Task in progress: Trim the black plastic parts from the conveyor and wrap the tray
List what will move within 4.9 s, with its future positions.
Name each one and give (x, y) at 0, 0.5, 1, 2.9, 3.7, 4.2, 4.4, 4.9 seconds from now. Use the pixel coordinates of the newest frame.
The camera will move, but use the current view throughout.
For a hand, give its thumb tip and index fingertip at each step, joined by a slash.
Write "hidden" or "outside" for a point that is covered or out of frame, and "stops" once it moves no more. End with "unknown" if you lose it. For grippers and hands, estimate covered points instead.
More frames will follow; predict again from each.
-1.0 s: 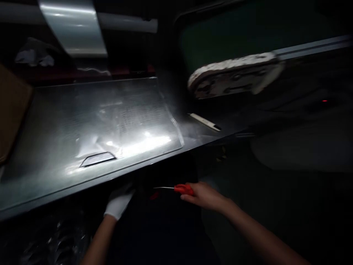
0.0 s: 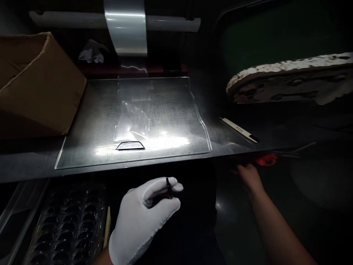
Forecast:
cream utility knife: (240, 130) (240, 130) (240, 130) (220, 116) (128, 133) (219, 126) (236, 125) (231, 126)
black trapezoid plastic part: (169, 188) (156, 184) (129, 186) (132, 132) stops
clear protective film strip: (133, 109) (133, 109) (133, 109) (133, 109) (127, 98) (130, 95) stops
left hand: (176, 198)/(176, 180) (165, 192)/(162, 176) (137, 189)/(137, 172) unknown
right hand: (230, 155)/(230, 160) (183, 194)/(179, 191) (144, 198)/(141, 197) (223, 122)/(217, 122) (137, 132)/(132, 132) (226, 132)/(217, 126) (244, 133)/(238, 124) (154, 135)/(143, 135)

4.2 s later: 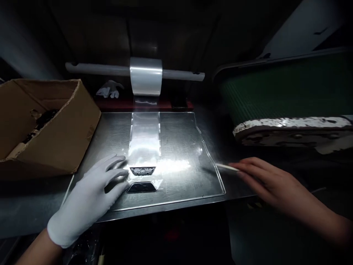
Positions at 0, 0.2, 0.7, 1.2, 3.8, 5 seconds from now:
cream utility knife: (232, 169) (245, 164) (236, 164) stops
black trapezoid plastic part: (142, 188) (149, 185) (146, 192) (124, 244) hidden hidden
black trapezoid plastic part: hidden hidden hidden hidden (218, 231) (167, 257)
left hand: (131, 184)/(133, 176) (142, 189)/(153, 183) (137, 192)/(146, 192) (106, 236)/(119, 223) (186, 253)/(199, 220) (156, 242)/(177, 226)
right hand: (239, 176)/(229, 166) (254, 173)/(246, 162) (167, 176)/(156, 176) (157, 224)/(148, 212) (235, 215)/(238, 212) (176, 237)/(179, 251)

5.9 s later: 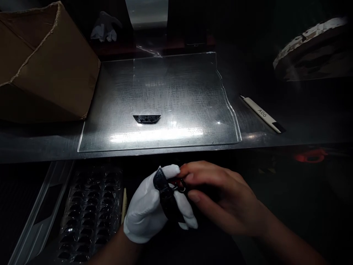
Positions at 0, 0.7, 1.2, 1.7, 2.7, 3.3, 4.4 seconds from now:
cream utility knife: (262, 114) (262, 114) (262, 114) (257, 106) (176, 181) (181, 192) (184, 200)
black trapezoid plastic part: (167, 196) (170, 184) (159, 177) (145, 168) (158, 195) (165, 207) (171, 211)
left hand: (154, 187)/(176, 166) (178, 192)/(176, 174) unknown
right hand: (192, 194)/(184, 180) (177, 187)/(178, 185) outside (261, 101)/(259, 96) (185, 192)/(166, 181) (196, 202)/(177, 194) (198, 211)/(179, 202)

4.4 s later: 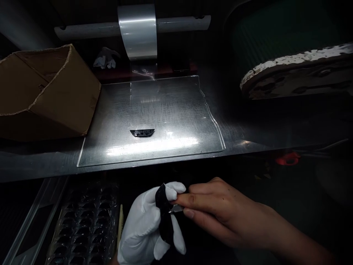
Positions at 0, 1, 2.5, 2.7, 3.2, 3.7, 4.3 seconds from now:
cream utility knife: (179, 208) (172, 204) (162, 197) (162, 197) (164, 199) (168, 210) (166, 188)
black trapezoid plastic part: (164, 213) (156, 212) (137, 187) (138, 187) (141, 187) (144, 198) (155, 211)
left hand: (159, 203)/(180, 190) (149, 204)/(171, 188) (134, 184)/(140, 173) (136, 185)/(140, 173) (139, 185)/(145, 172) (154, 193)/(146, 181) (155, 204)/(171, 195)
right hand: (189, 214)/(172, 208) (182, 210)/(166, 198) (175, 201)/(177, 202) (173, 200)/(178, 201) (176, 202)/(179, 201) (180, 211)/(176, 212) (180, 188)/(166, 176)

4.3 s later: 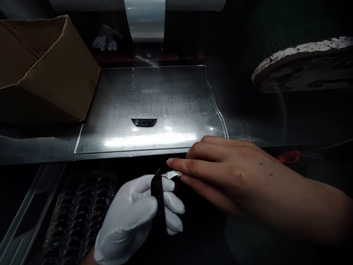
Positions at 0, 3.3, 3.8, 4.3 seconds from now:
red air blow gun: (289, 157) (295, 153) (233, 204) (210, 191)
cream utility knife: (175, 174) (251, 117) stops
black trapezoid plastic part: (158, 200) hidden (169, 172) hidden
right hand: (186, 178)/(169, 166) (265, 146)/(261, 144) (234, 206)/(230, 202) (206, 195)/(202, 188)

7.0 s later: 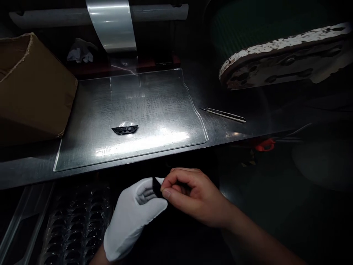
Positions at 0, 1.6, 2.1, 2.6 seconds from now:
black trapezoid plastic part: (158, 188) (85, 202) (110, 189) (122, 136)
left hand: (168, 197)/(167, 184) (62, 212)/(92, 194) (116, 202)/(117, 178) (118, 161)/(122, 141)

